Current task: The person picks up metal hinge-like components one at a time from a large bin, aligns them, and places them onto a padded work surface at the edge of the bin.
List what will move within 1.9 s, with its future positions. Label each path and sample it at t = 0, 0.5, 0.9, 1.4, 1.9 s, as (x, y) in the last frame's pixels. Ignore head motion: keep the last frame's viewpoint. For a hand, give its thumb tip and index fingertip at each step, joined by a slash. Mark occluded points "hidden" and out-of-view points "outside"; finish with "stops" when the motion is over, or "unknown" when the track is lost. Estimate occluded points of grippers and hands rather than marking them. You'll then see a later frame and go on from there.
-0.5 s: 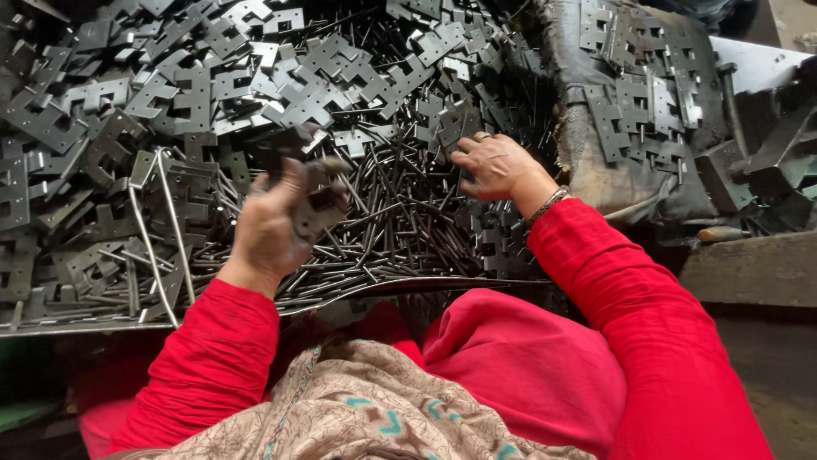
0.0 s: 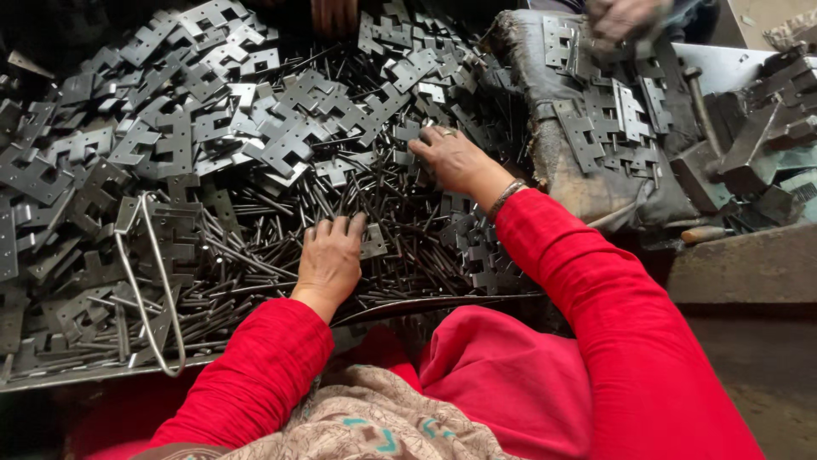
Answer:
notched metal hinge leaf: (369, 240) (306, 218) (341, 237) (405, 218) hidden
notched metal hinge leaf: (410, 138) (465, 180) (358, 244) (420, 205) hidden
left hand: (350, 247)/(359, 223) (334, 212)/(342, 209) (325, 219)/(356, 211) (388, 284)/(368, 219) (198, 302)/(129, 269)
right hand: (438, 172)/(413, 144) (472, 155)/(448, 148) (373, 265)/(343, 224) (427, 204)/(403, 184) (590, 97)/(600, 62)

